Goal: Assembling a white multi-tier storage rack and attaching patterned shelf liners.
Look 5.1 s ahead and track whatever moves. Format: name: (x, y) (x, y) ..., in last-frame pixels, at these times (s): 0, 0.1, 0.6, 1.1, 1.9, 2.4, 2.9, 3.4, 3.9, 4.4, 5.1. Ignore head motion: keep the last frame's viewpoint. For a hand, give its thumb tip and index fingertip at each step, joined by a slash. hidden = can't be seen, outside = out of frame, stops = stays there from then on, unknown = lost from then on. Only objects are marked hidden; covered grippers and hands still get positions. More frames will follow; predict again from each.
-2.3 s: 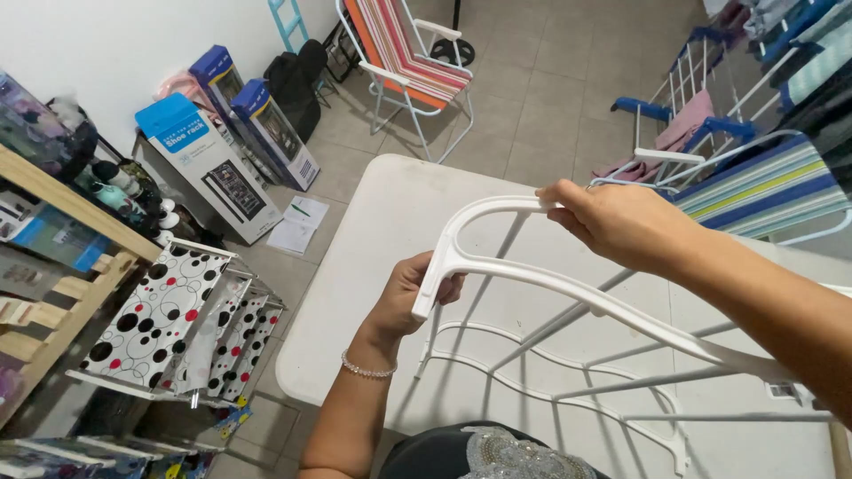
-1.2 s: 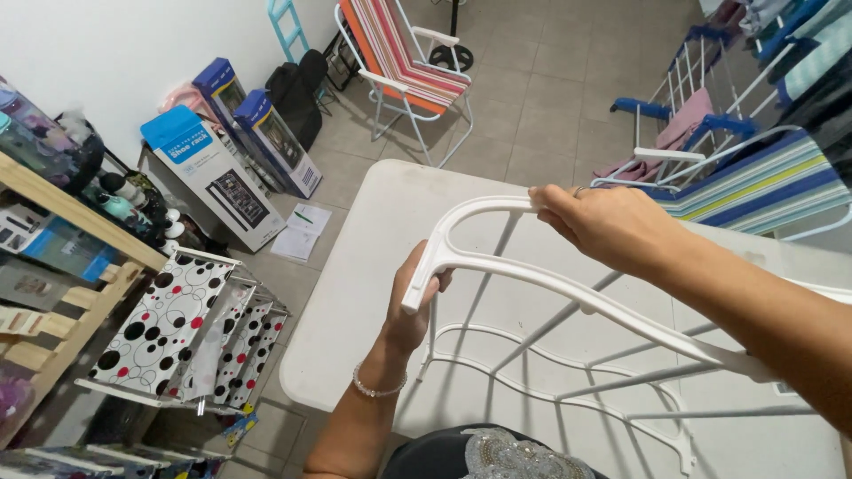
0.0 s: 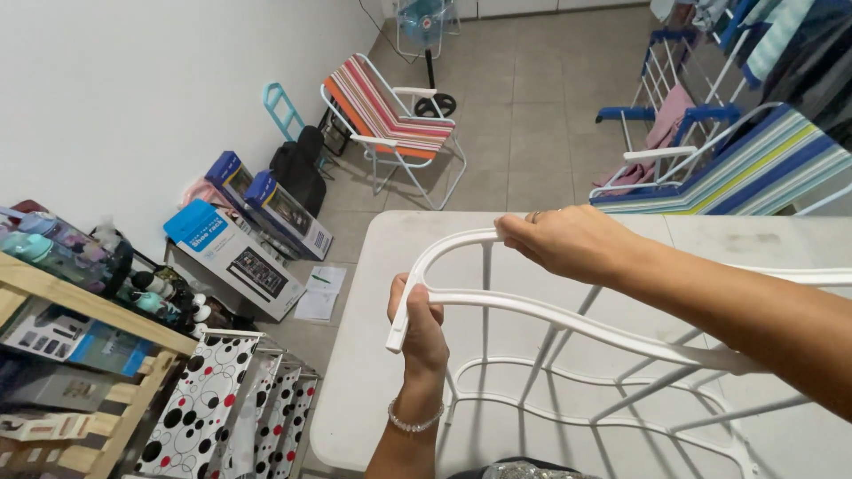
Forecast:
white wavy rack frame with grey rods: (583, 326) (583, 324) (584, 324) (584, 319) (608, 328) (632, 336) (638, 336) (644, 340) stops
left hand: (418, 283)/(429, 288) (419, 284)/(429, 287) (420, 285)/(426, 284) (426, 284)/(430, 283) (431, 305)/(396, 298) (566, 340)/(573, 322) (551, 333)/(569, 327) (554, 303)/(571, 319) (557, 307)/(566, 329) (552, 300)/(563, 302) (562, 295)/(563, 326)
right hand: (512, 239)/(506, 231) (513, 240)/(506, 229) (442, 225)/(479, 270) (443, 229)/(489, 253) (527, 186)/(548, 210) (597, 281)/(613, 260) (607, 271)/(600, 243) (620, 274)/(597, 237) (608, 274)/(602, 269) (591, 207)/(604, 273) (578, 223)/(602, 264)

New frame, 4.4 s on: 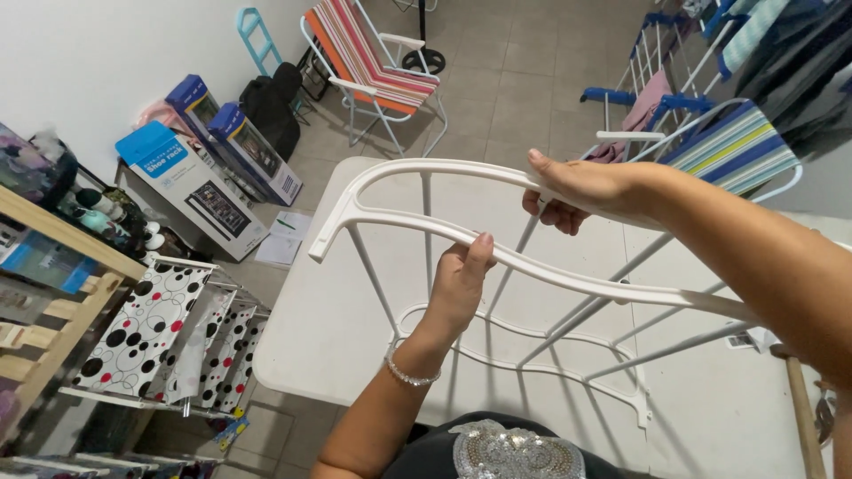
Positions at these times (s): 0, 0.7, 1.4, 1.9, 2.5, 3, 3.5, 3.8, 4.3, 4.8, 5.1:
left hand: (484, 238)/(497, 246) (488, 229)/(488, 260) (486, 228)/(492, 259) (488, 232)/(490, 263) (488, 230)/(490, 262) (488, 230)/(490, 262) (488, 228)/(490, 260) (488, 226)/(488, 260) (488, 230)/(491, 259) (483, 230)/(480, 243) (480, 226)/(486, 257)
right hand: (529, 150)/(536, 219) (519, 168)/(536, 211) (518, 164)/(538, 223) (515, 167)/(535, 225) (551, 214)/(534, 219) (550, 211)/(533, 217) (545, 206)/(535, 214) (540, 206)/(529, 212) (530, 156)/(532, 218) (522, 163)/(536, 220) (521, 161)/(537, 214)

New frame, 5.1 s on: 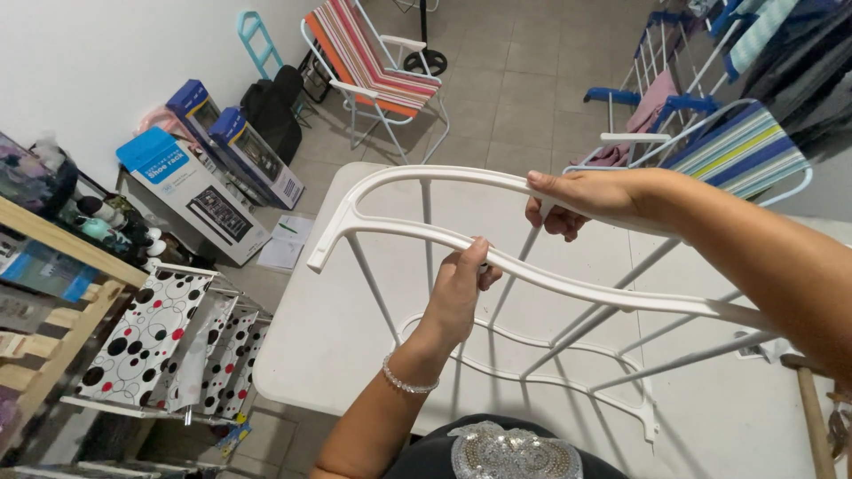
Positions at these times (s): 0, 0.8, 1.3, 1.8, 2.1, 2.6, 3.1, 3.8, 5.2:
left hand: (481, 239)/(488, 271) (487, 246)/(478, 256) (487, 239)/(486, 251) (484, 242)/(489, 258) (485, 242)/(491, 269) (484, 240)/(484, 275) (485, 241)/(486, 274) (485, 242)/(488, 274) (492, 247)/(484, 250)

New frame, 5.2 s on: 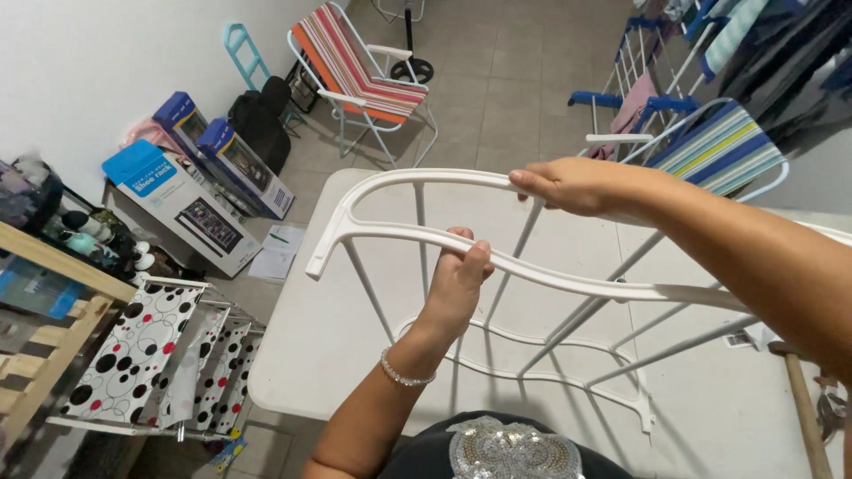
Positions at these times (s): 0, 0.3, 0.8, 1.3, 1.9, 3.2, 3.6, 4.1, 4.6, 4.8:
left hand: (487, 242)/(479, 246) (479, 239)/(477, 246) (478, 236)/(478, 239) (470, 336)/(463, 331) (634, 248)/(651, 228) (652, 247)/(655, 238) (651, 244)/(656, 238) (647, 239)/(652, 230) (639, 238)/(635, 210) (587, 279)/(605, 256)
right hand: (506, 169)/(526, 205) (530, 147)/(542, 170) (585, 144)/(581, 187) (642, 213)/(631, 209) (659, 238)/(661, 234) (667, 231)/(644, 225) (666, 228)/(642, 218) (650, 238)/(673, 214) (656, 235)/(656, 165) (670, 253)/(670, 184)

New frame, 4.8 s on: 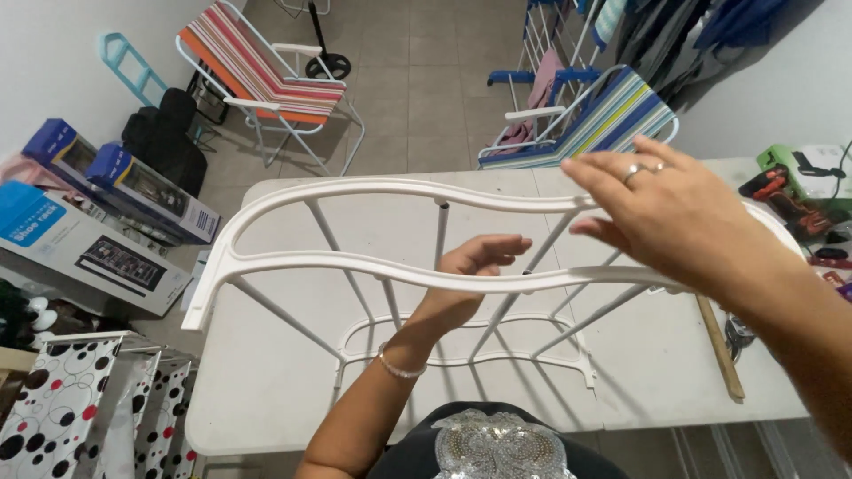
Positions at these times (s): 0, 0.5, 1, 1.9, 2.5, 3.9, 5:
white wavy rack frame with grey rods: (482, 283) (487, 283) (485, 275) (487, 279) (467, 286) (459, 269) (479, 266)
left hand: (501, 266)/(517, 239) (536, 297)/(541, 273) (532, 293)/(542, 281) (523, 262)/(532, 252) (411, 290)/(365, 292) (389, 238)/(398, 254) (298, 258)/(408, 226)
right hand: (571, 229)/(562, 162) (541, 293)/(527, 270) (542, 282)/(530, 265) (515, 272)/(515, 249) (524, 319)/(502, 237) (426, 279)/(394, 259) (460, 192)/(436, 167)

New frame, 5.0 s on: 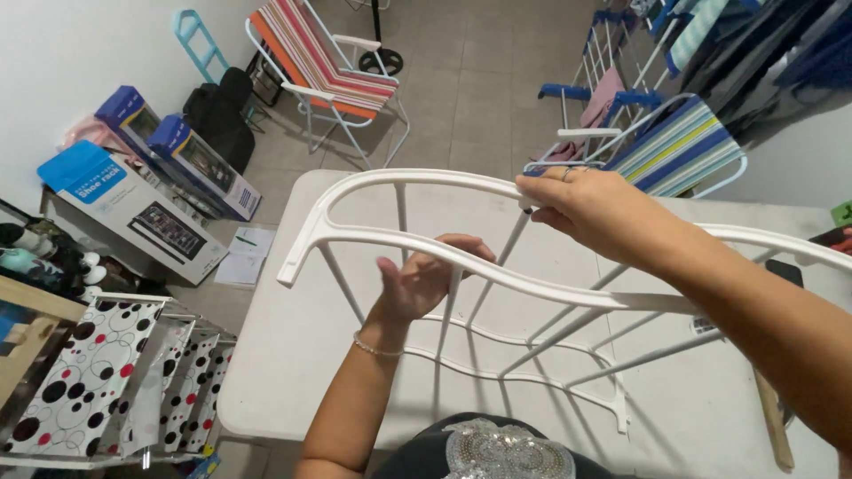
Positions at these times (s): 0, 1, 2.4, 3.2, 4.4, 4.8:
white wavy rack frame with grey rods: (546, 290) (546, 291) (545, 293) (545, 281) (573, 289) (593, 287)
left hand: (369, 258)/(479, 240) (536, 219)/(541, 224) (538, 181)/(557, 194) (541, 182)/(531, 190) (418, 335)/(425, 339) (822, 275)/(834, 249)
right hand: (538, 213)/(516, 183) (546, 209)/(524, 186) (534, 242)/(529, 158) (540, 224)/(555, 208) outside (816, 267)/(788, 242)

